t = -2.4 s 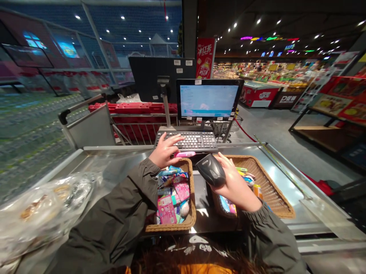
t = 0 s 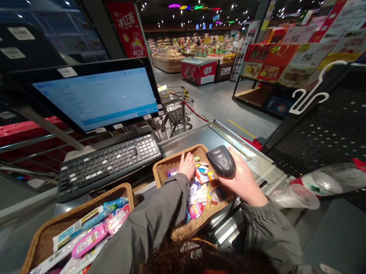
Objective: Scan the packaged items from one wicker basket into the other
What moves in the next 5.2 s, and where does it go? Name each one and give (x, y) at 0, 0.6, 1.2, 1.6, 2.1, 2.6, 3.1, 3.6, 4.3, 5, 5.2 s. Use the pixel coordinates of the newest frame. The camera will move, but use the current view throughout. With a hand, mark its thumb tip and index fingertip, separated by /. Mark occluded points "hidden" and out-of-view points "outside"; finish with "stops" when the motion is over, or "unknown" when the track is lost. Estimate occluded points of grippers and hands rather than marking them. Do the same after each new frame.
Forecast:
black barcode scanner: (221, 161) (218, 159) (195, 174) (149, 206) (110, 239) (102, 253) (101, 254) (94, 267) (129, 247) (216, 183) (220, 176)
small yellow candy box: (196, 159) (195, 155) (172, 159) (134, 171) (106, 182) (104, 184) (102, 194) (120, 234) (134, 267) stops
left hand: (195, 164)/(196, 162) (196, 163)/(196, 164) (156, 167)/(158, 163) (103, 191)/(108, 184) (57, 216)/(66, 205) (49, 223)/(58, 212) (47, 237)/(57, 225) outside/(78, 269) (103, 272)/(111, 270) (187, 180)/(192, 173) (193, 176)/(196, 172)
right hand: (217, 173)/(219, 154) (215, 169)/(216, 152) (192, 189)/(189, 166) (157, 221)/(141, 199) (124, 259)/(101, 234) (117, 272)/(89, 247) outside/(90, 248) outside/(85, 261) (139, 269)/(121, 239) (210, 197)/(213, 170) (216, 189)/(217, 165)

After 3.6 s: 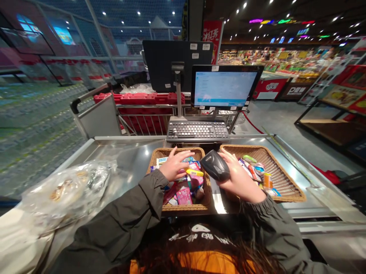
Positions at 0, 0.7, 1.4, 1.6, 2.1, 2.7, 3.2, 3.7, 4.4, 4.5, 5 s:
black barcode scanner: (215, 166) (231, 168) (304, 162) (304, 161) (305, 158) (307, 158) (292, 158) (246, 155) (234, 158) (234, 159) (227, 161)
small yellow candy box: (194, 173) (192, 200) stops
flat white and red chocolate pack: hidden hidden hidden hidden (246, 176) (252, 168) (256, 137) (228, 122) (214, 122) (212, 122) (202, 127)
left hand: (187, 171)/(188, 170) (196, 181)/(199, 183) (247, 164)/(253, 162) (250, 166)/(253, 164) (253, 164)/(250, 164) (256, 164)/(256, 164) (247, 134)/(244, 137) (216, 123)/(214, 127) (202, 124)/(200, 129) (201, 124)/(199, 129) (191, 129)/(190, 134)
right hand: (219, 178)/(211, 161) (235, 182)/(227, 162) (294, 170)/(302, 153) (297, 169)/(303, 153) (299, 165)/(305, 151) (301, 165)/(307, 150) (283, 167)/(291, 148) (248, 166)/(242, 149) (238, 171)/(231, 153) (238, 171)/(230, 153) (232, 174)/(224, 155)

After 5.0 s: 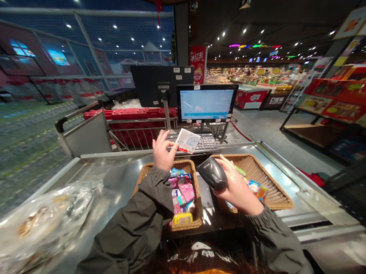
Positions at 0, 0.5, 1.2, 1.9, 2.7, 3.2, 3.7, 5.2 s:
black barcode scanner: (212, 174) (198, 177) (191, 179) (248, 169) (299, 170) (297, 169) (297, 171) (207, 175)
flat white and red chocolate pack: (187, 142) (167, 159) (151, 180) stops
small orange candy bottle: (262, 193) (262, 193) (262, 193) (262, 193) (262, 193) (259, 190) (257, 187) (189, 148)
left hand: (176, 145)/(176, 149) (156, 161)/(155, 166) (143, 178)/(144, 177) (215, 173)/(215, 168) (261, 183)/(261, 178) (267, 189)/(266, 184) (259, 184)/(258, 184) (183, 153)/(179, 148)
right hand: (218, 187)/(209, 168) (202, 191)/(194, 175) (192, 192)/(187, 180) (246, 180)/(246, 163) (292, 178)/(296, 162) (291, 177)/(293, 163) (289, 179)/(292, 165) (212, 187)/(203, 169)

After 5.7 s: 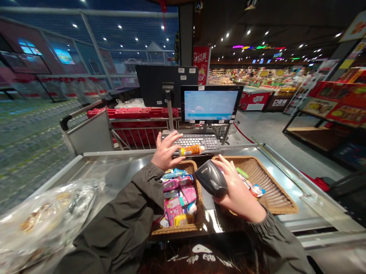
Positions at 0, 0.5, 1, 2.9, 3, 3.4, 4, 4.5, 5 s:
black barcode scanner: (211, 179) (208, 180) (209, 180) (302, 177) (302, 177) (293, 174) (242, 168) (214, 170) (207, 175)
small orange candy bottle: (191, 151) (185, 170) (187, 198) hidden hidden hidden (187, 205) stops
long yellow candy tube: hidden hidden hidden (240, 196) (238, 192) (234, 168) (200, 154) (184, 155) (180, 158)
left hand: (184, 156)/(181, 151) (178, 175)/(177, 169) (183, 201)/(187, 192) (246, 189)/(246, 186) (245, 182)/(246, 180) (236, 162)/(233, 160) (193, 151)/(190, 155) (169, 154)/(168, 158) (161, 158)/(162, 161)
right hand: (215, 191)/(207, 171) (212, 193)/(205, 175) (213, 194)/(206, 175) (296, 187)/(301, 168) (296, 186)/(302, 168) (288, 184)/(290, 166) (244, 178)/(237, 162) (218, 181)/(210, 164) (211, 186)/(202, 167)

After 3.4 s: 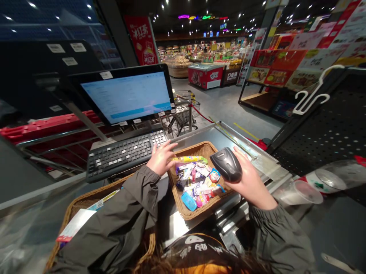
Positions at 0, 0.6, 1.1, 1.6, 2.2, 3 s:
black barcode scanner: (226, 164) (171, 181) (133, 201) (122, 214) (123, 219) (121, 218)
long yellow candy tube: (190, 160) (135, 167) (104, 182) (95, 190) (94, 194) (117, 196)
left hand: (179, 162)/(177, 161) (102, 181)/(107, 184) (54, 207)/(65, 207) (37, 219)/(53, 217) (39, 224)/(53, 223) (72, 219)/(77, 222)
right hand: (224, 176)/(223, 156) (175, 193)/(164, 175) (141, 215)/(126, 194) (130, 227)/(113, 205) (134, 233)/(115, 212) (130, 235)/(114, 214)

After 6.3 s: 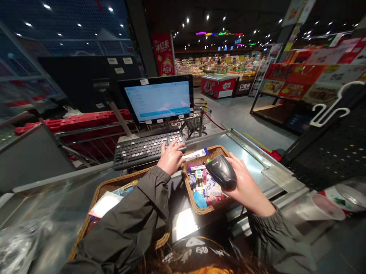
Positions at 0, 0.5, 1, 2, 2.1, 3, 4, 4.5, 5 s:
black barcode scanner: (221, 172) (186, 182) (162, 194) (157, 202) (157, 202) (170, 201) (234, 161) (230, 155) (227, 157)
white and blue candy stick pack: (195, 155) (155, 161) (122, 174) (118, 187) (120, 189) (127, 212) stops
left hand: (183, 159)/(183, 161) (147, 166)/(147, 168) (117, 179)/(118, 181) (115, 189)/(116, 190) (116, 192)/(118, 193) (134, 197)/(136, 196) (196, 170)/(200, 169) unknown
right hand: (223, 184)/(217, 165) (192, 196)/(183, 177) (168, 208)/(158, 189) (164, 217)/(153, 197) (165, 218)/(153, 198) (177, 214)/(166, 196) (234, 172)/(231, 155) (230, 165)/(227, 150) (228, 166)/(224, 154)

